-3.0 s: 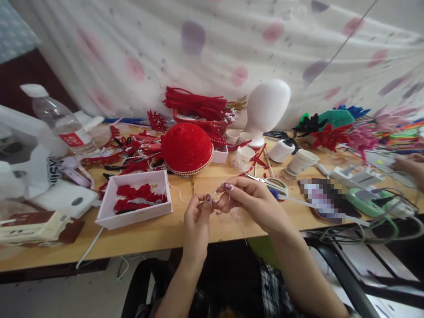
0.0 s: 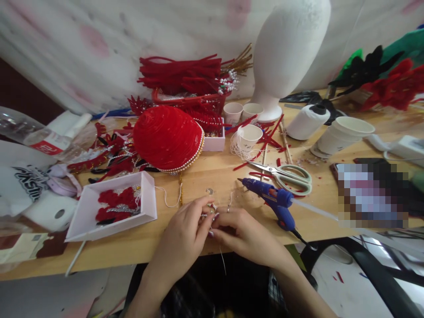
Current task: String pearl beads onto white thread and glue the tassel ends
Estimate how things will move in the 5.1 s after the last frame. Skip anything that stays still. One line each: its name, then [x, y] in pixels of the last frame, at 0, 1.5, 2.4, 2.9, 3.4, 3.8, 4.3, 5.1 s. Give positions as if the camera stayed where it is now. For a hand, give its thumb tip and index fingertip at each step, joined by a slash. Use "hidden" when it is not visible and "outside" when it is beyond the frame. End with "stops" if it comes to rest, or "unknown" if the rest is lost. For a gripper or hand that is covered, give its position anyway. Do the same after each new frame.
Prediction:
white thread with beads: [214, 213] [214, 214] [216, 217] [220, 214] [222, 216] [229, 218] [233, 221] [228, 220]
left hand: [206, 214]/[213, 201] [211, 215]/[209, 215] [214, 230]/[223, 215] [220, 224]/[230, 225] [225, 228]/[229, 234] [228, 218]/[232, 216] [228, 220]/[236, 208] [222, 216]/[228, 223]
right hand: [207, 231]/[209, 245] [213, 231]/[217, 223] [224, 223]/[219, 221] [233, 225]/[226, 222] [234, 222]/[229, 220] [237, 221]/[233, 214] [242, 223]/[238, 213] [240, 222]/[231, 209]

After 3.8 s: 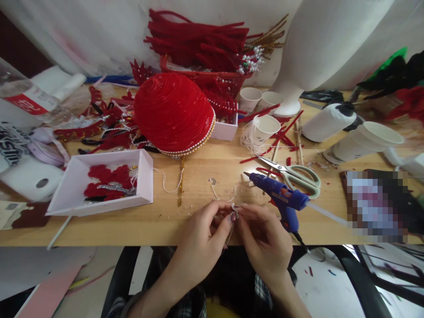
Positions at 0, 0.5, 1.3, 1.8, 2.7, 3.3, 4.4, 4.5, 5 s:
white thread with beads: [233, 212] [237, 215] [233, 214] [227, 212] [228, 208] [229, 209] [237, 223] [237, 222] [234, 217]
left hand: [233, 213]/[235, 211] [232, 214]/[242, 202] [228, 210]/[234, 218] [219, 209]/[228, 221] [223, 219]/[233, 226] [229, 239]/[239, 251] [256, 258]/[262, 272] [256, 256]/[268, 267] [221, 221]/[228, 218]
right hand: [241, 216]/[239, 208] [245, 219]/[245, 208] [244, 218]/[238, 203] [243, 214]/[232, 204] [241, 210]/[238, 214] [234, 212]/[244, 231] [238, 219]/[225, 212] [241, 220]/[227, 212] [237, 215]/[233, 210]

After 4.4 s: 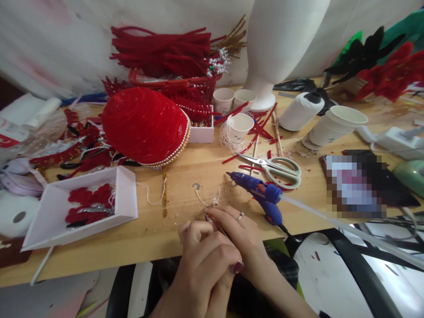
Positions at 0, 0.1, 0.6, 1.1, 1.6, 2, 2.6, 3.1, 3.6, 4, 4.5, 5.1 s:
white thread with beads: [216, 226] [215, 225] [213, 221] [214, 222] [210, 219] [209, 218] [213, 211] [210, 214] [209, 221] [209, 222] [210, 215] [207, 214]
left hand: [235, 259]/[242, 273] [236, 257]/[248, 266] [201, 227]/[206, 223] [206, 230]/[211, 229] [199, 221]/[205, 230] [200, 221]/[203, 226] [211, 216]/[213, 222] [197, 207]/[201, 211] [196, 207]/[198, 209] [195, 207]/[198, 210] [198, 209]/[201, 217] [191, 206]/[195, 210]
right hand: [217, 222]/[203, 217] [219, 223]/[205, 217] [216, 218]/[211, 214] [214, 221]/[213, 209] [213, 220]/[209, 209] [212, 219]/[208, 208] [209, 220]/[206, 209] [209, 219]/[202, 221] [208, 228]/[208, 233] [208, 235]/[213, 237] [216, 220]/[219, 224] [212, 222]/[211, 226]

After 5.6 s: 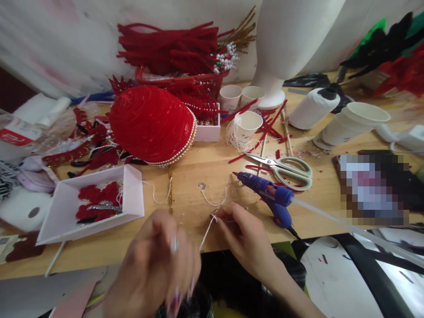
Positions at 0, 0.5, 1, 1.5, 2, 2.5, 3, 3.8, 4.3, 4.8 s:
white thread with beads: [212, 219] [226, 222] [233, 220] [230, 223] [231, 220] [226, 218] [225, 218] [229, 217] [225, 222] [224, 222]
left hand: [159, 225]/[181, 250] [225, 222]/[228, 215] [223, 227]/[233, 216] [217, 220]/[226, 208] [220, 219]/[229, 218] [218, 211]/[219, 213] [215, 216]/[218, 216] [216, 215]/[218, 216] stops
right hand: [219, 218]/[218, 223] [227, 215]/[230, 224] [234, 221]/[234, 227] [230, 226]/[232, 229] [232, 218]/[233, 227] [234, 221]/[228, 221] [232, 215]/[227, 216] [238, 218]/[235, 222] [233, 229]/[229, 236] [233, 229]/[226, 237]

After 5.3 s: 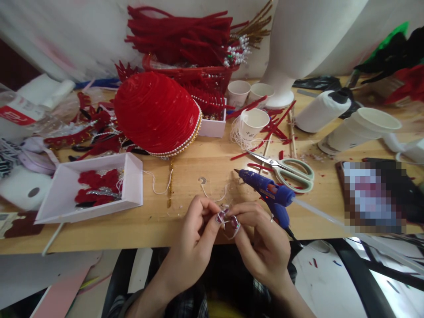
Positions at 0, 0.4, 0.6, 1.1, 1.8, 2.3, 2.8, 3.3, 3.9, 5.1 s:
white thread with beads: [227, 220] [232, 220] [235, 223] [233, 220] [232, 222] [232, 221] [221, 210] [211, 204] [208, 193] [203, 184]
left hand: [219, 213]/[219, 218] [222, 215]/[223, 220] [226, 215]/[226, 220] [226, 216]/[225, 218] [228, 216]/[225, 217] [228, 216]/[227, 215] [213, 205]/[213, 200] [195, 198]/[212, 196] [200, 193]/[205, 187] [197, 189]/[201, 185]
right hand: [235, 224]/[230, 228] [243, 222]/[240, 226] [246, 226]/[240, 231] [247, 228]/[243, 233] [246, 232]/[241, 240] [245, 229]/[242, 232] [233, 216]/[229, 220] [218, 210]/[211, 210] [215, 196]/[209, 202] [208, 181]/[203, 183]

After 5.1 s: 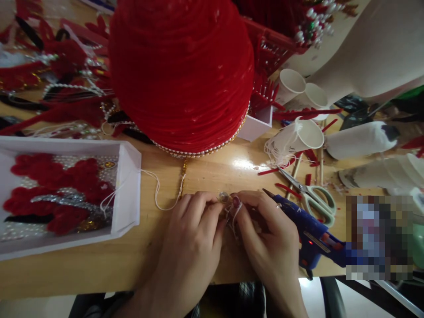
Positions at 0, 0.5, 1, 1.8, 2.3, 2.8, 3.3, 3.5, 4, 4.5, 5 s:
white thread with beads: [230, 208] [232, 216] [244, 230] [268, 265] [273, 267] [278, 271] [286, 286] [285, 284] [291, 288] [286, 273] [287, 292]
left hand: [220, 212]/[227, 208] [212, 210]/[219, 217] [215, 223]/[237, 213] [239, 257]/[250, 249] [242, 255]/[249, 252] [250, 263]/[263, 249] [260, 281]/[273, 272] [257, 280]/[274, 276] [262, 287]/[281, 288] [263, 283]/[258, 254] [263, 295]/[278, 292]
right hand: [239, 205]/[232, 207] [247, 217]/[241, 218] [260, 233]/[257, 237] [291, 276]/[286, 286] [307, 287]/[308, 306] [316, 288]/[317, 311] [328, 285]/[324, 301] [330, 286]/[329, 303] [337, 285]/[333, 299] [335, 270]/[321, 277] [322, 272]/[315, 288]

